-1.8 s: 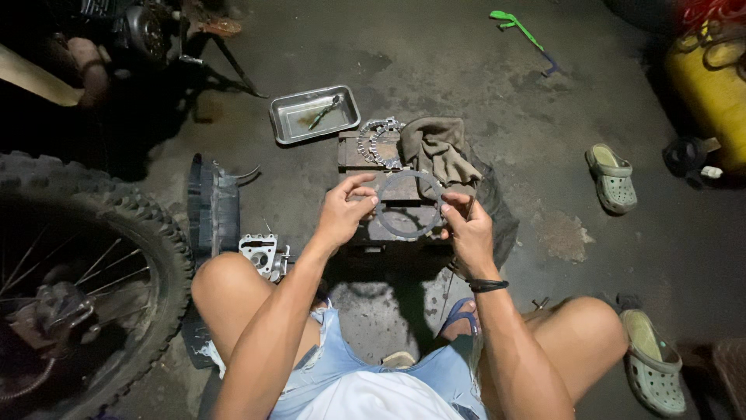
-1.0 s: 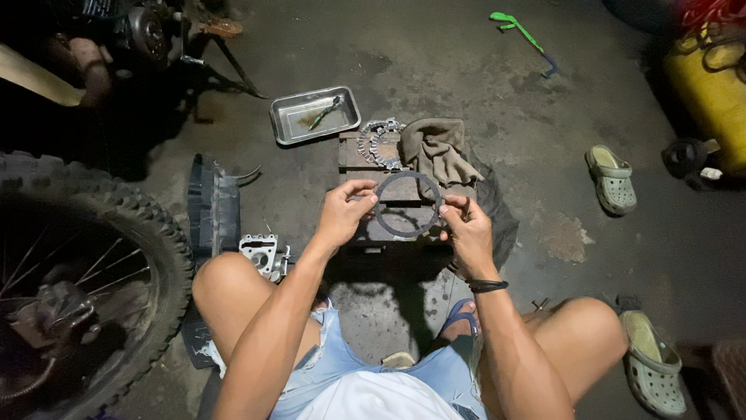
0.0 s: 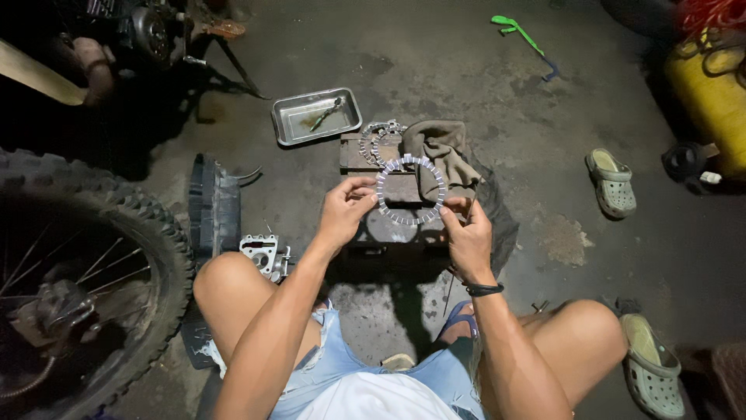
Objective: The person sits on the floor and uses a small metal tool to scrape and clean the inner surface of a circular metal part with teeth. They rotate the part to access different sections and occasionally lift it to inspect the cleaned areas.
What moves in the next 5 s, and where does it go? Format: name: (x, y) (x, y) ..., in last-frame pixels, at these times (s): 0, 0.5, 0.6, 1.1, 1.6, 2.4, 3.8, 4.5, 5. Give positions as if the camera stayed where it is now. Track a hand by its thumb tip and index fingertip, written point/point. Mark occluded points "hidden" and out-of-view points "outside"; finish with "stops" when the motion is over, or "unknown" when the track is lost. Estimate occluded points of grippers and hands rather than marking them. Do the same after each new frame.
toothed metal clutch ring: (410, 190) (410, 190) (410, 191) (410, 191) (410, 185) (394, 176) (403, 194) (408, 191) (383, 197)
thin rusty hacksaw blade: (471, 208) (471, 207) (469, 207) (469, 209) (463, 209) (453, 210) (458, 212) (460, 221) (441, 229)
left hand: (375, 199)/(371, 181) (375, 197)/(372, 181) (376, 196)/(373, 182) (375, 196)/(373, 181) (381, 206)/(373, 171) (365, 190)/(360, 168) (379, 199)/(376, 192) (384, 190)/(381, 176) (362, 201)/(360, 190)
right hand: (444, 211)/(448, 203) (443, 210)/(450, 201) (446, 210)/(452, 201) (441, 212)/(450, 202) (437, 212)/(443, 202) (434, 212)/(431, 210) (434, 215)/(433, 212) (440, 225)/(437, 212) (439, 204)/(424, 207)

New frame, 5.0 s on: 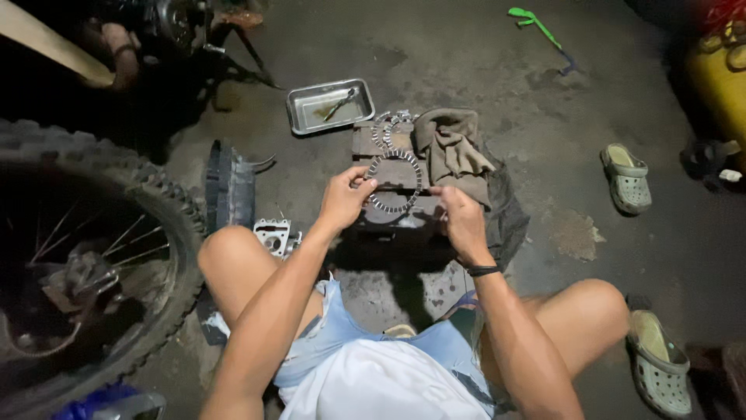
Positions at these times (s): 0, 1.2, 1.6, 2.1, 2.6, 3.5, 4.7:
toothed metal clutch ring: (393, 181) (376, 192) stops
thin rusty hacksaw blade: (449, 212) (418, 215) (417, 220) (423, 214) (401, 226) (397, 234) (397, 232)
left hand: (372, 184)/(371, 173) (357, 191)/(352, 188) (352, 195)/(346, 194) (374, 225)/(372, 213) (378, 220)/(375, 216) (378, 224)/(382, 220) (377, 221)/(377, 217)
right hand: (448, 187)/(433, 191) (427, 229)/(419, 207) (423, 241)/(419, 221) (440, 248)/(433, 222) (421, 272)/(413, 235) (419, 283)/(407, 250) (418, 284)/(407, 249)

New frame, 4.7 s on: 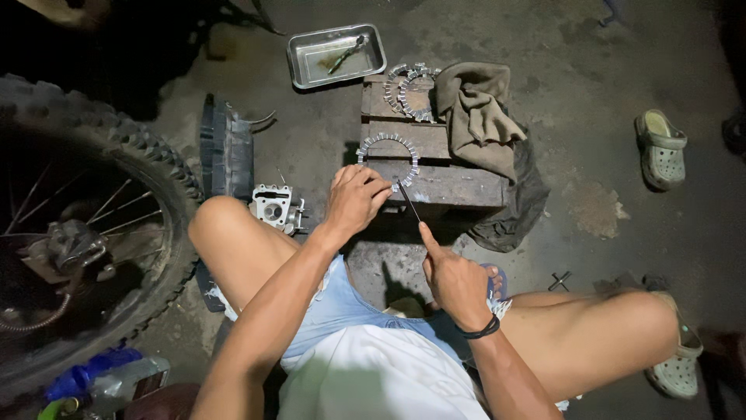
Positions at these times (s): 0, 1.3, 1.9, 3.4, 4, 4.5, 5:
thin rusty hacksaw blade: (411, 205) (408, 198) (404, 193) (429, 229) (449, 156) (460, 179) (450, 199)
left hand: (389, 191)/(389, 186) (389, 191)/(385, 193) (389, 190)/(379, 197) (415, 201)/(417, 199) (425, 225)/(419, 221) (407, 206)/(410, 192) (398, 187)/(394, 179)
right hand: (432, 262)/(422, 225) (429, 253)/(418, 217) (425, 248)/(415, 210) (430, 207)/(415, 201) (449, 158)/(439, 166) (464, 168)/(458, 188) (450, 182)/(439, 180)

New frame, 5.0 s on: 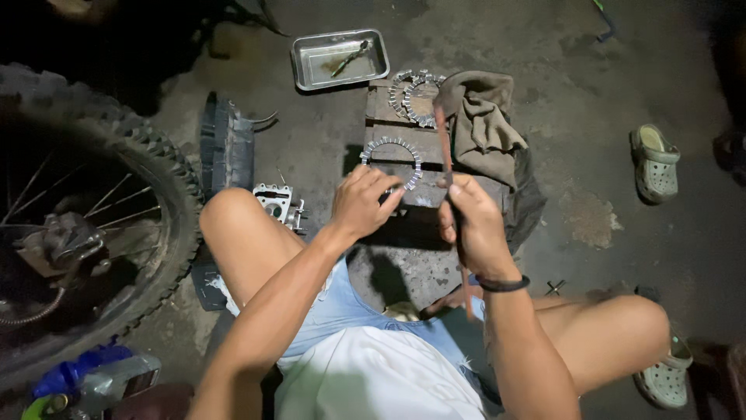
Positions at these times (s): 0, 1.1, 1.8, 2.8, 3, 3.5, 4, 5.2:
thin rusty hacksaw blade: (453, 204) (411, 207) (409, 206) (406, 201) (407, 201) (402, 191) (410, 195) (402, 189)
left hand: (401, 191)/(398, 183) (390, 193)/(392, 193) (385, 205)/(393, 196) (392, 204)/(392, 194) stops
right hand: (455, 188)/(443, 186) (427, 260)/(420, 222) (423, 260)/(416, 221) (421, 251)/(414, 216) (420, 250)/(415, 213) (413, 242)/(411, 202) (421, 245)/(417, 206) (416, 237)/(410, 202)

